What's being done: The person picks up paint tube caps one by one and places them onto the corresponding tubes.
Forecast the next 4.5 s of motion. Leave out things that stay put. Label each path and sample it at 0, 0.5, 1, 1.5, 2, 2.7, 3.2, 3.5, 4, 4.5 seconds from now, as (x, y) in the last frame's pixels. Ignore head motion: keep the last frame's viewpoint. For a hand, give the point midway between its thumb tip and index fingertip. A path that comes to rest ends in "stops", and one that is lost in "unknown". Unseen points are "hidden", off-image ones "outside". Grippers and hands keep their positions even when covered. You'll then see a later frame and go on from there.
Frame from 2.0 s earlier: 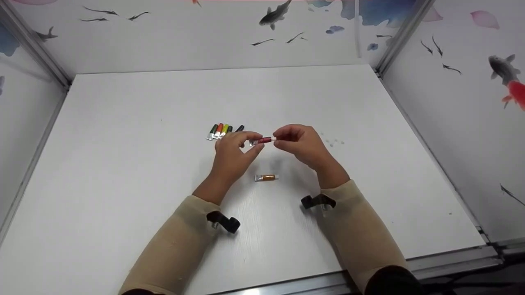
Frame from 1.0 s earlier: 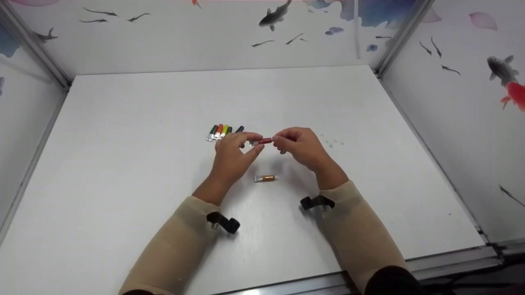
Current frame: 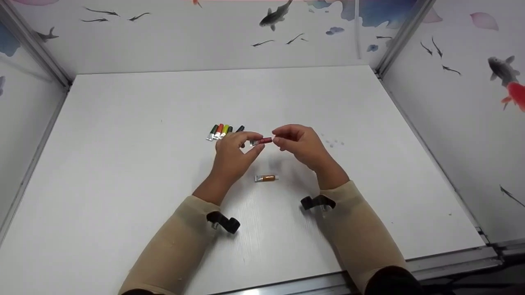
dark red paint tube: (262, 141) (263, 141) (263, 141) (263, 142) (263, 143) (262, 142) (263, 144) (264, 145) (265, 150) (266, 157)
small white cap: (274, 138) (275, 139) (274, 139) (275, 139) (274, 140) (274, 140) (275, 141) (275, 142) (276, 148) (277, 155)
left hand: (267, 142) (268, 143) (268, 142) (267, 143) (268, 144) (267, 142) (268, 146) (268, 146) (269, 151) (270, 158)
right hand: (277, 138) (277, 141) (277, 141) (277, 142) (277, 143) (276, 142) (277, 142) (280, 139) (285, 134) (293, 128)

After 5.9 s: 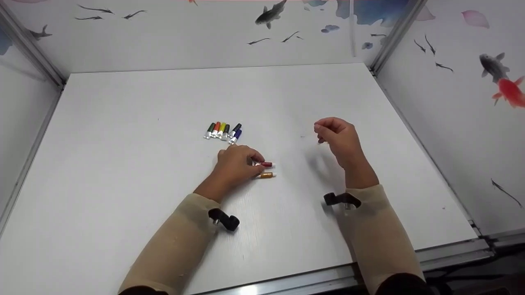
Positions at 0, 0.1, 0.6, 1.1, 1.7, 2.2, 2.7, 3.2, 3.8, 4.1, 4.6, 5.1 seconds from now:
left hand: (268, 166) (268, 166) (267, 168) (268, 168) (260, 151) (245, 140) (241, 139) stops
right hand: (318, 127) (319, 127) (320, 127) (321, 127) (324, 126) (326, 125) (332, 125) (334, 127) (338, 129) (339, 130) (336, 136) (335, 139)

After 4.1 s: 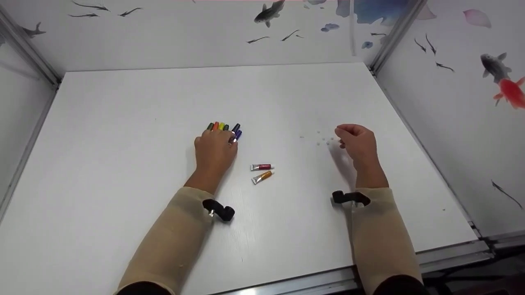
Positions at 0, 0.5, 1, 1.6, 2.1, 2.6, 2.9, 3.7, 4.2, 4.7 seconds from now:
small white cap: (327, 142) (327, 142) (327, 142) (328, 142) (328, 142) (326, 141) (327, 140) (327, 135) (325, 127) (319, 125)
right hand: (339, 130) (335, 136) (335, 139) (336, 140) (334, 142) (332, 143) (332, 144) (332, 135) (329, 128) (323, 126)

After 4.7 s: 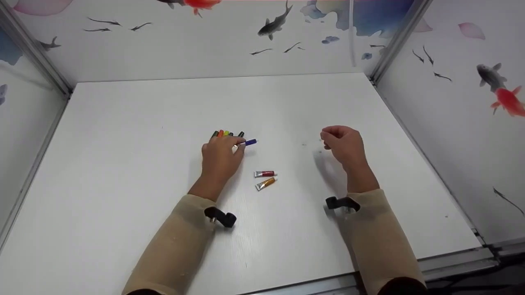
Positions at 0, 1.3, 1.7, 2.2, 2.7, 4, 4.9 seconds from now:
purple paint tube: (248, 143) (256, 136) (257, 136) (260, 136) (261, 136) stops
small white cap: (321, 133) (300, 124) (291, 125) (286, 129) (283, 130) (276, 134) (276, 135)
left hand: (248, 144) (257, 138) (259, 137) (261, 137) (262, 137) stops
right hand: (325, 134) (303, 125) (295, 126) (290, 130) (286, 132) (281, 136) (279, 138)

